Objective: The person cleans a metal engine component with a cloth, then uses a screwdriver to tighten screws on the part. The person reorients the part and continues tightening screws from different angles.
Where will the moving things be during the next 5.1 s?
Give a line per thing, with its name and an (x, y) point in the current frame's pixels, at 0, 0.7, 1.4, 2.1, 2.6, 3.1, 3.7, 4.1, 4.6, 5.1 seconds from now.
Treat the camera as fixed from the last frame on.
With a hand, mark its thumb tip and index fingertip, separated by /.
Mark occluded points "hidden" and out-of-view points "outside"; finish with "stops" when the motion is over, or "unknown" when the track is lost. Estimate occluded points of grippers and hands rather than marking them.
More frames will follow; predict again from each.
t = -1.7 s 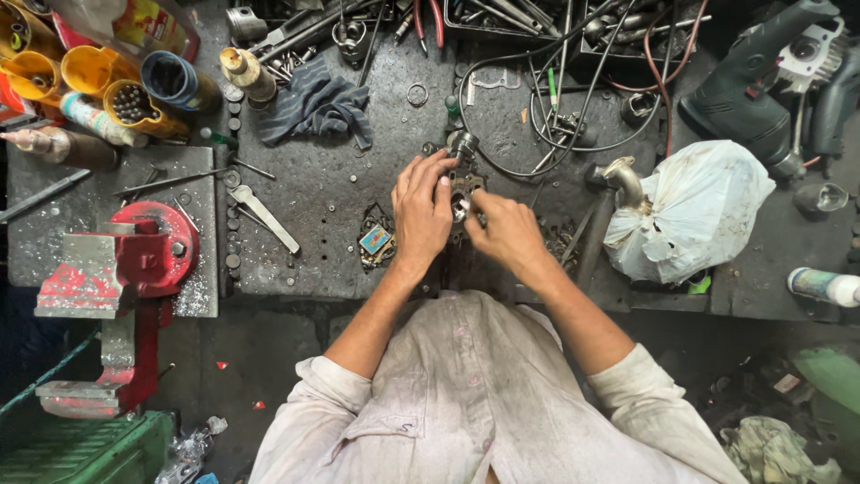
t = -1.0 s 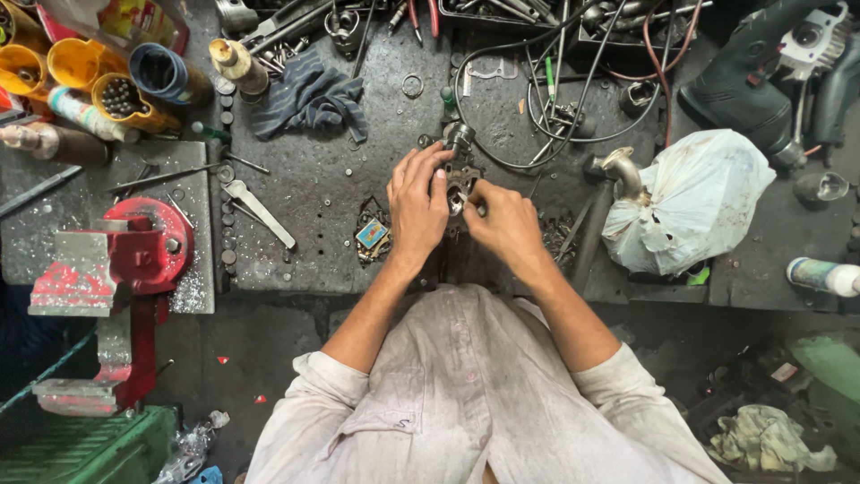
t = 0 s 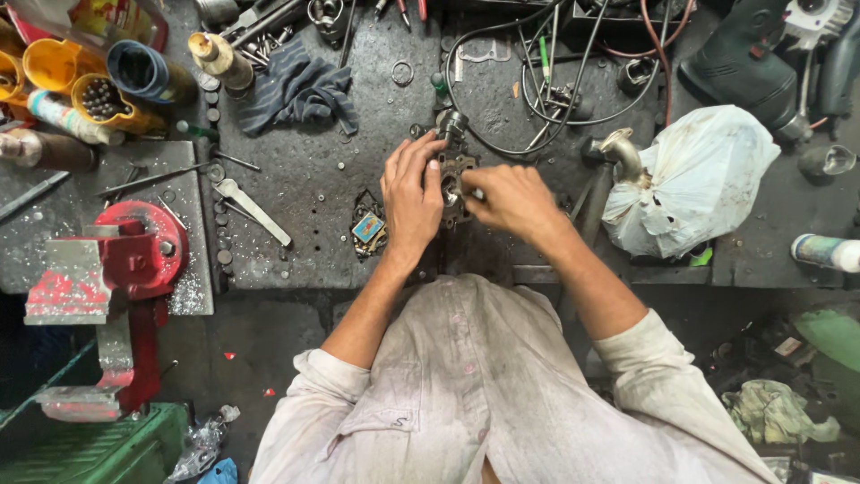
small pale scrap of cloth: (458, 196) (457, 197) (465, 187) (460, 193) (455, 190) (455, 191) (486, 186) (461, 192) (454, 197) hidden
right hand: (470, 200)/(471, 189) (469, 200)/(469, 191) (472, 196)/(475, 186) (471, 199)/(473, 188) (466, 198)/(469, 187) (465, 193)/(471, 186) (478, 185)/(482, 177) (469, 197)/(474, 187) (467, 205)/(471, 195) (464, 203)/(467, 194)

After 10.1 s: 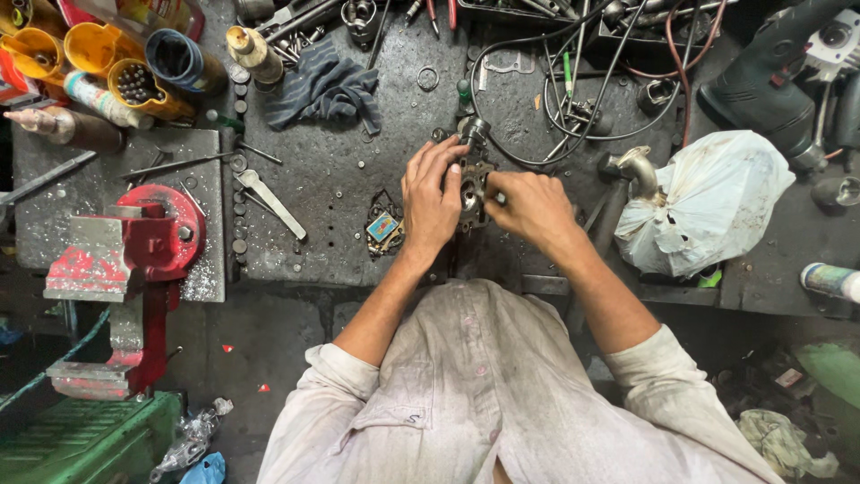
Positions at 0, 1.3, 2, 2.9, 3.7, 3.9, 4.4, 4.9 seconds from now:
metal engine cylinder head: (470, 196) (471, 195) (471, 193) (463, 193) (450, 196) stops
brownish cylindrical hand tool: hidden hidden hidden (537, 207) (491, 215) (477, 217) (477, 214) (493, 217)
left hand: (455, 169)/(463, 149) (456, 168)/(464, 149) (456, 166)/(464, 149) (462, 246)/(458, 205) (456, 251)/(430, 186) stops
right hand: (488, 197)/(494, 189) (482, 205)/(490, 196) (485, 202)/(491, 203) (549, 167)/(546, 149) (487, 229)/(478, 201) (482, 230)/(468, 207) (482, 223)/(469, 203) (486, 226)/(477, 202)

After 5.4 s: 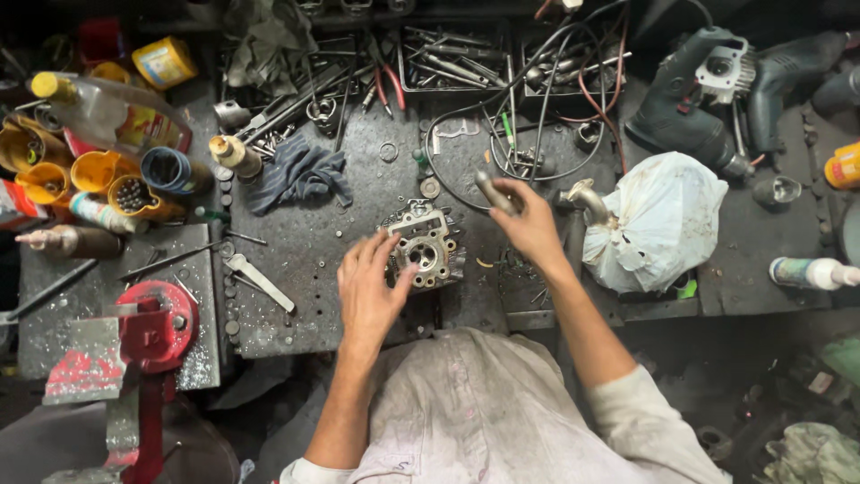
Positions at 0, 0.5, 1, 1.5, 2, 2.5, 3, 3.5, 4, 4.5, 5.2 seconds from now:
metal engine cylinder head: (425, 247) (422, 250) (420, 250) (425, 252) (414, 274) (421, 273) stops
long green-handled screwdriver: (419, 159) (419, 159) (428, 141) (506, 235) (454, 275) (494, 229) (496, 236) (508, 245) (504, 224) (483, 197) (472, 294)
brownish cylindrical hand tool: (494, 195) (395, 112) (349, 158) stops
left hand: (420, 270)/(395, 232) (430, 293)/(401, 233) (426, 292)/(367, 222) (423, 286)/(369, 255) (404, 303)/(374, 288) (410, 308)/(379, 300) (415, 307)/(362, 271) (447, 317)/(369, 268) (448, 310)/(369, 265) stops
right hand: (492, 211)/(496, 183) (455, 153)/(463, 96) (417, 142)/(411, 132) (527, 221)/(504, 235) (446, 275)/(452, 284) (522, 202)/(507, 228) (528, 198)/(517, 224) (541, 221)/(535, 242) (532, 195)/(528, 221) (494, 159)/(503, 189) (465, 303)/(470, 314)

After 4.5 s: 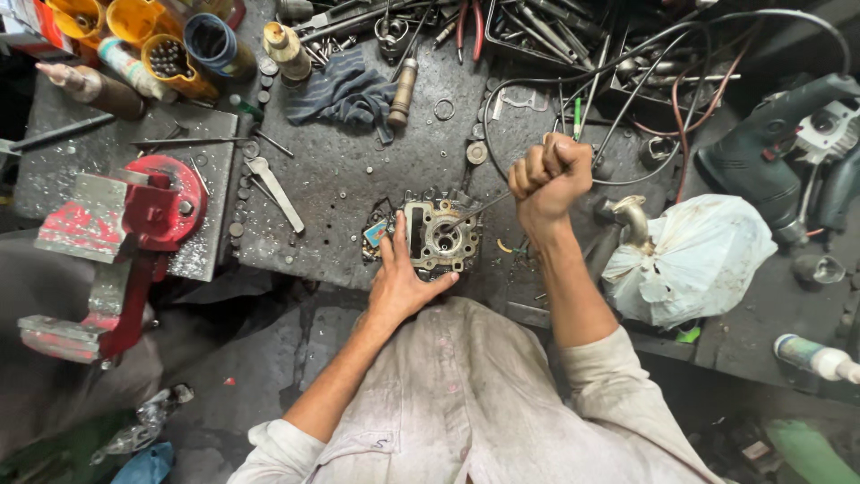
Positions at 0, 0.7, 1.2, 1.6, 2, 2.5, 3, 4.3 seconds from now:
metal engine cylinder head: (441, 234) (440, 233) (437, 234) (440, 233) (439, 234) (430, 239) (433, 249) (401, 226)
long green-handled screwdriver: (531, 181) (489, 276) (535, 228) (540, 228) (523, 258) (541, 242) (578, 361) (509, 284)
left hand: (456, 281)/(392, 212) (456, 278)/(391, 213) (454, 278)/(390, 211) (455, 280)/(391, 213) (455, 282)/(390, 212) (435, 271)/(373, 211) (475, 221)/(447, 193) (410, 226)/(388, 186)
right hand: (564, 146)/(559, 181) (485, 285)/(483, 296) (583, 219)/(562, 246) (580, 222)/(562, 247) (573, 255)/(553, 272) (600, 233)/(578, 253) (641, 393)/(602, 392) (541, 328)/(536, 327)

